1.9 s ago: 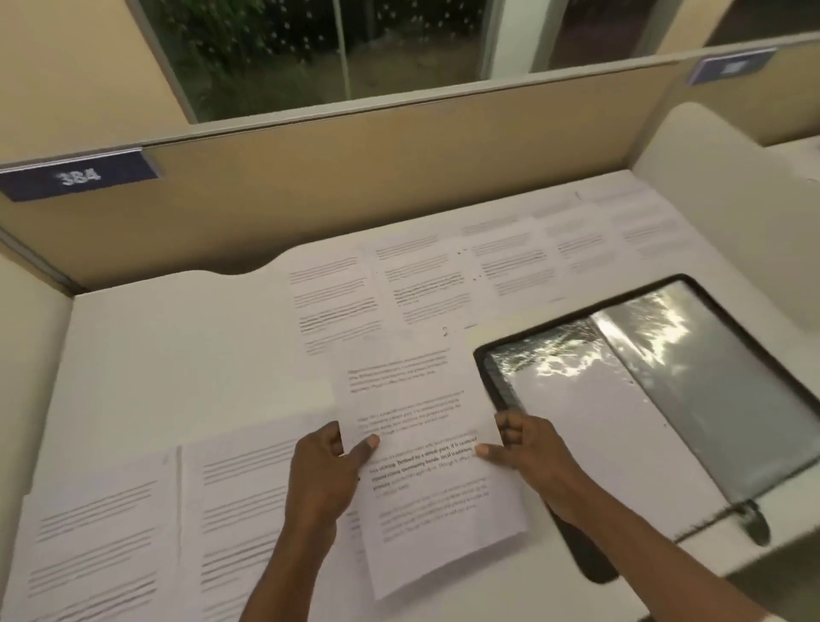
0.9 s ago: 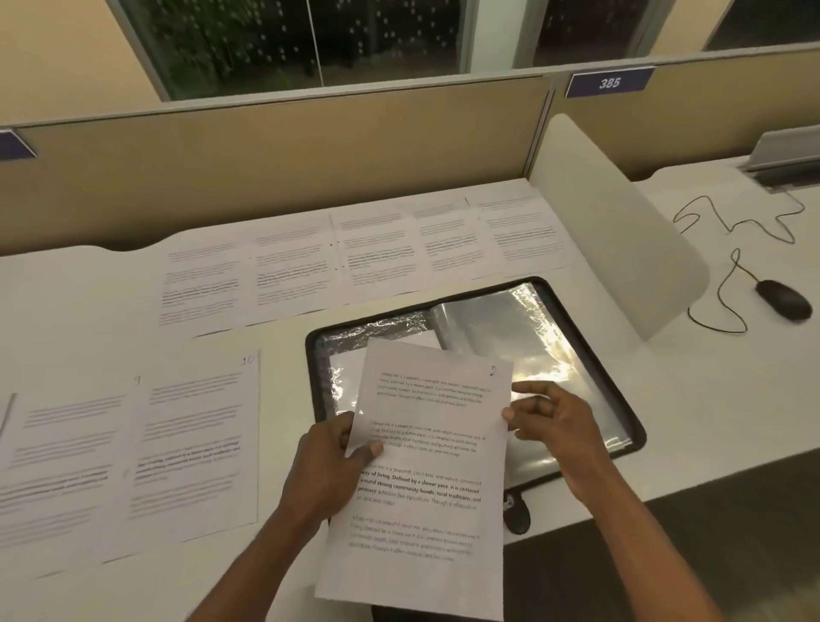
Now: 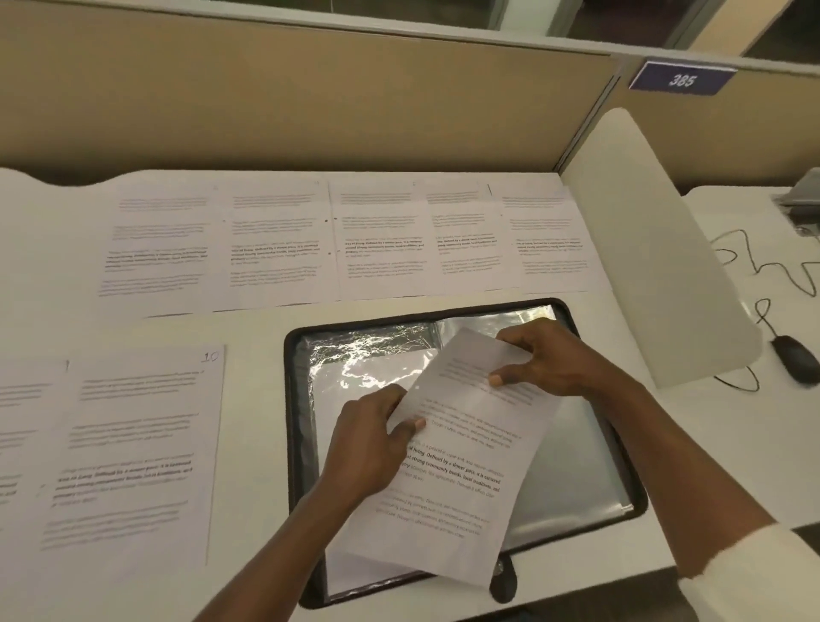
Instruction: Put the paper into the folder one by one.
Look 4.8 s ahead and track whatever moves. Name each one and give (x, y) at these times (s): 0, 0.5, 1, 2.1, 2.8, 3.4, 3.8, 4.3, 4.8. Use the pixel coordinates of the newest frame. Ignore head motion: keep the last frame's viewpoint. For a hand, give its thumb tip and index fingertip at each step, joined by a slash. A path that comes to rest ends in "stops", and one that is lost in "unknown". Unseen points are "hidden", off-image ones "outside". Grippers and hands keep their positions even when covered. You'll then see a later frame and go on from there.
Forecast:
printed paper sheet numbered 2: (451, 451) (535, 322) (550, 257) (520, 210) (528, 213) (508, 223) (487, 248) (479, 262) (479, 268)
left hand: (420, 414)/(415, 412) (457, 427)/(447, 440) (572, 369)/(524, 374) (513, 351)/(513, 352) (545, 362)/(551, 362) (555, 371)/(563, 367) (569, 369)/(572, 370) (563, 382)/(567, 375) (548, 348)/(484, 322)
right hand: (490, 379)/(494, 368) (548, 271)/(558, 262) (568, 216)/(574, 206) (549, 177)/(539, 165) (542, 175)/(537, 165) (502, 177)/(495, 174) (480, 206)/(467, 198) (470, 219)/(460, 207) (467, 220)/(462, 209)

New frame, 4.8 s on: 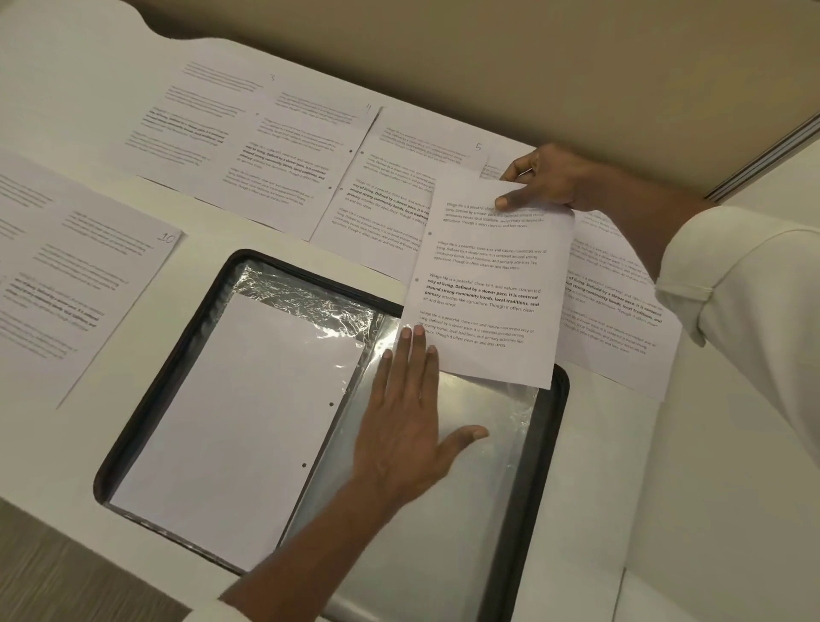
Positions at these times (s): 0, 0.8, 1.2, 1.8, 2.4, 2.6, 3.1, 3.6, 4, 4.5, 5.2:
printed paper sheet numbered 2: (487, 280) (484, 289) (477, 288) (466, 275) (469, 283) (467, 284) (469, 281) (470, 290) (469, 295) (470, 313) (459, 341)
left hand: (480, 420)/(425, 344) (467, 426)/(425, 352) (470, 428)/(424, 351) (494, 427)/(462, 352) (502, 378)/(512, 372) (512, 380)/(517, 371) (524, 381)/(526, 369) (457, 381)/(430, 343) (449, 380)/(419, 336) (429, 280)/(407, 264) (412, 290)/(398, 281)
right hand: (494, 213)/(504, 197) (541, 277)/(552, 274) (526, 346)/(538, 331) (512, 336)/(530, 325) (515, 359)/(519, 327) (512, 356)/(521, 334) (513, 362)/(531, 346) (513, 343)/(526, 343) (512, 344)/(529, 333) (513, 348)/(520, 329) (510, 361)/(518, 341)

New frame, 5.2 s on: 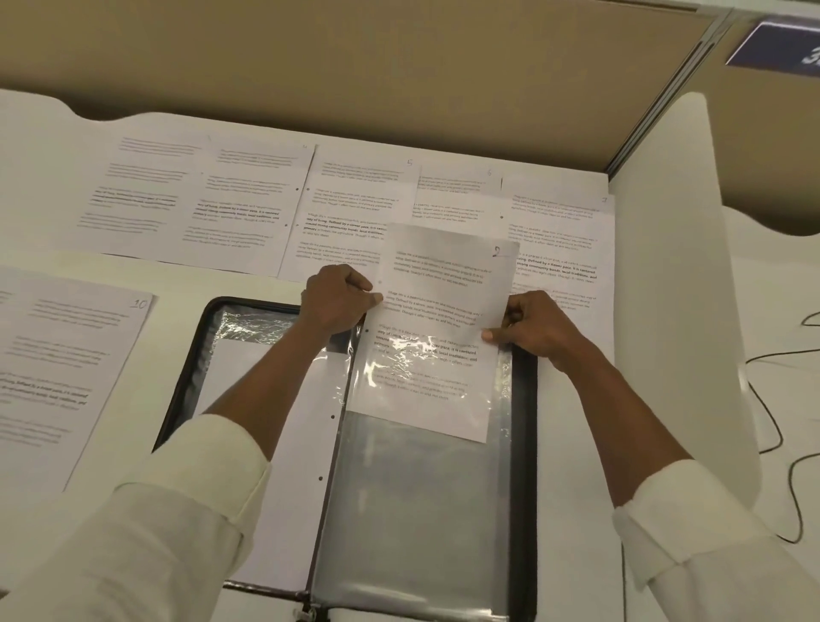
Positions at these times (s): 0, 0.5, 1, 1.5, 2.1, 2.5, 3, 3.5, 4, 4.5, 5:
printed paper sheet numbered 2: (433, 332) (424, 333) (432, 344) (430, 355) (425, 393) (422, 431) (420, 455) (414, 485) (415, 502) (417, 505) (424, 489)
left hand: (382, 297)/(367, 292) (370, 323)/(359, 306) (441, 450)/(384, 384) (435, 537)/(372, 442) (436, 540)/(374, 448) (438, 535)/(375, 449) (436, 539)/(372, 453) (440, 556)/(376, 465) (444, 557)/(379, 468) (441, 551)/(381, 468) (440, 512)/(393, 466)
right hand: (481, 338)/(484, 319) (477, 289)/(494, 277) (453, 263)/(446, 251) (439, 264)/(437, 258) (435, 300)/(426, 295) (420, 328)/(420, 328) (409, 355)/(405, 335) (400, 366)/(396, 348) (402, 380)/(395, 359) (432, 372)/(437, 342) (452, 353)/(482, 328)

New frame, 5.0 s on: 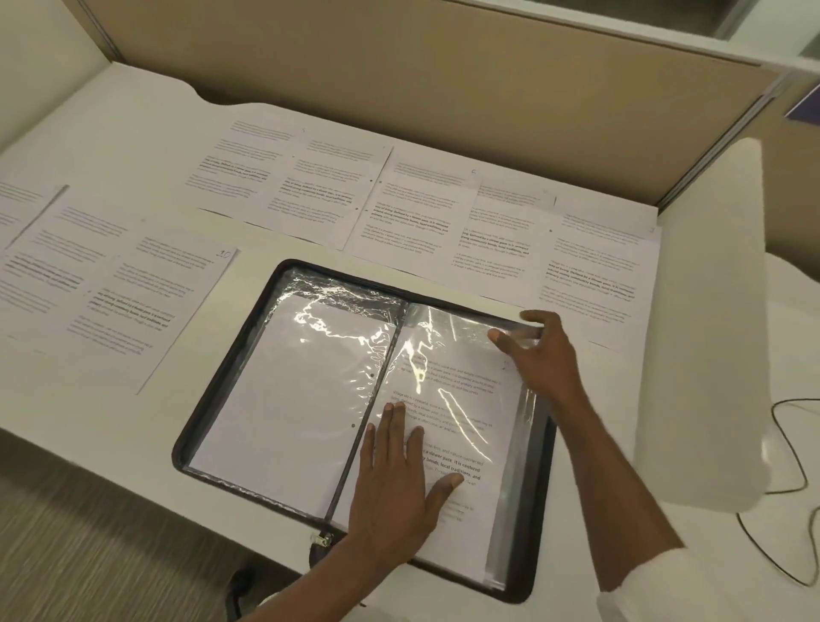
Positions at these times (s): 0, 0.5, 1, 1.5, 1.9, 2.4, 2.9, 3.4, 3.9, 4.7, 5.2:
printed paper sheet numbered 2: (442, 455) (430, 445) (318, 400) (341, 401) stops
printed paper sheet numbered 3: (242, 165) (242, 165) (242, 165) (242, 165) (242, 165) (242, 165) (236, 168) (208, 160) (141, 175) (321, 394) (406, 452)
clear plastic folder sleeve: (445, 439) (430, 431) (320, 390) (341, 390) stops
left hand: (457, 471)/(419, 427) (464, 462)/(417, 425) (262, 402)/(252, 410) (214, 369)/(198, 385) (165, 287)/(148, 304) (179, 173)/(161, 179) (206, 159)/(185, 161) (177, 176)/(156, 177) (83, 206)/(77, 200) (267, 374)/(263, 368) (355, 421)/(351, 414)
right hand: (489, 332)/(519, 318) (460, 461)/(461, 431) (288, 480)/(299, 413) (245, 421)/(252, 404) (212, 361)/(217, 355) (215, 219)/(229, 202) (209, 212)/(235, 190) (209, 205)/(223, 186) (176, 199)/(204, 201) (352, 417)/(372, 407) (481, 419)/(519, 387)

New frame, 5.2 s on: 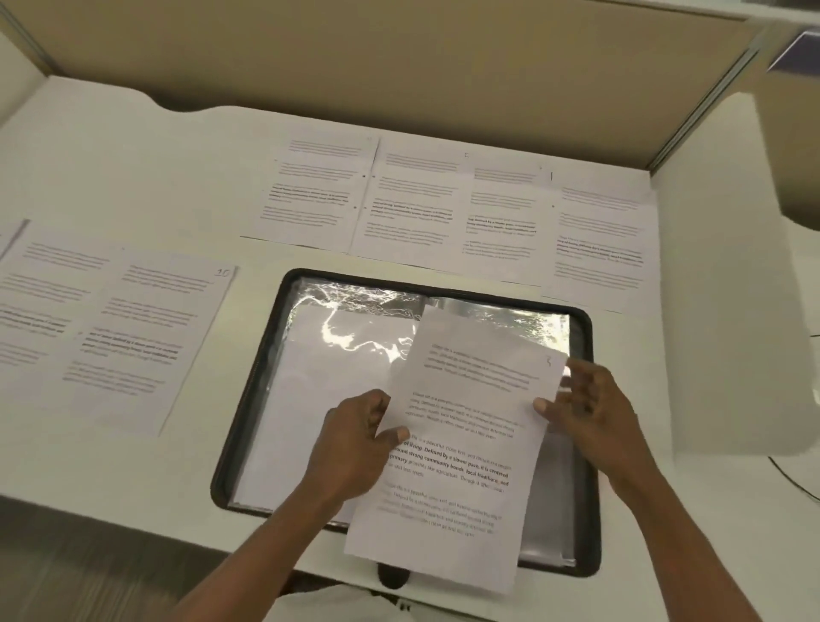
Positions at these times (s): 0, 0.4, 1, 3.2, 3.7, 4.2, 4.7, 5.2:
printed paper sheet numbered 3: (457, 449) (499, 465) (554, 300) hidden (490, 236) (493, 247) stops
left hand: (406, 427)/(401, 420) (444, 449)/(440, 441) (503, 395)/(474, 385) (531, 378)/(513, 382) (529, 352)/(501, 372) (439, 260)/(413, 240) (434, 260)/(424, 249) (437, 257)/(427, 247)
right hand: (531, 405)/(560, 368) (536, 389)/(540, 367) (587, 235)/(589, 223) unknown

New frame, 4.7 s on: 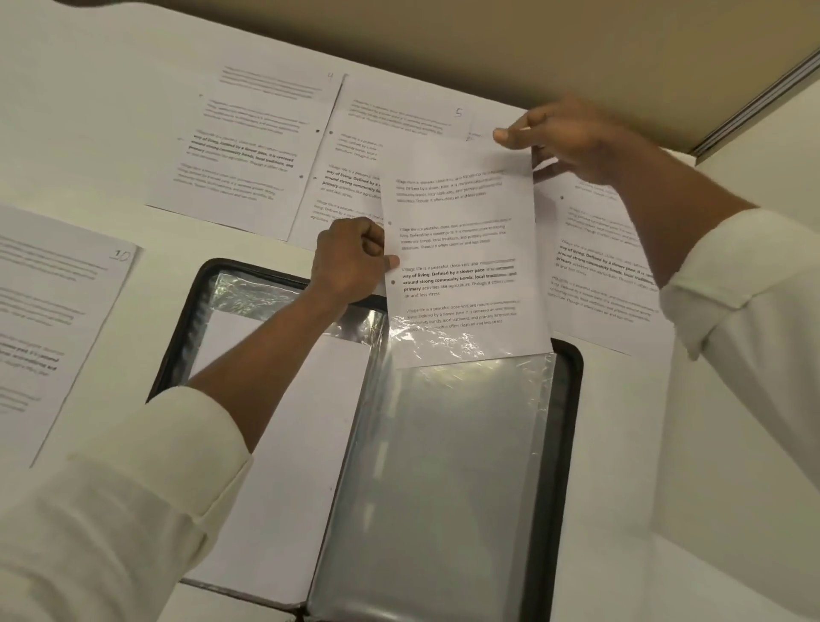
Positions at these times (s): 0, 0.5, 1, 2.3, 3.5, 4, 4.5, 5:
printed paper sheet numbered 3: (464, 250) (471, 253) (465, 246) (458, 235) (480, 253) (474, 288) (465, 334) (452, 356)
left hand: (397, 263)/(386, 247) (402, 260)/(390, 244) (396, 256)/(387, 240) (388, 246)/(383, 233) (414, 254)/(403, 240) (423, 277)/(407, 258) (414, 293)/(401, 266) (418, 268)/(398, 247)
right hand: (493, 144)/(507, 152) (528, 281)/(533, 260) (530, 332)/(542, 316) (527, 338)/(541, 319) (524, 341)/(541, 335) (532, 304)/(540, 291) (539, 297)/(552, 286) (525, 317)/(541, 292)

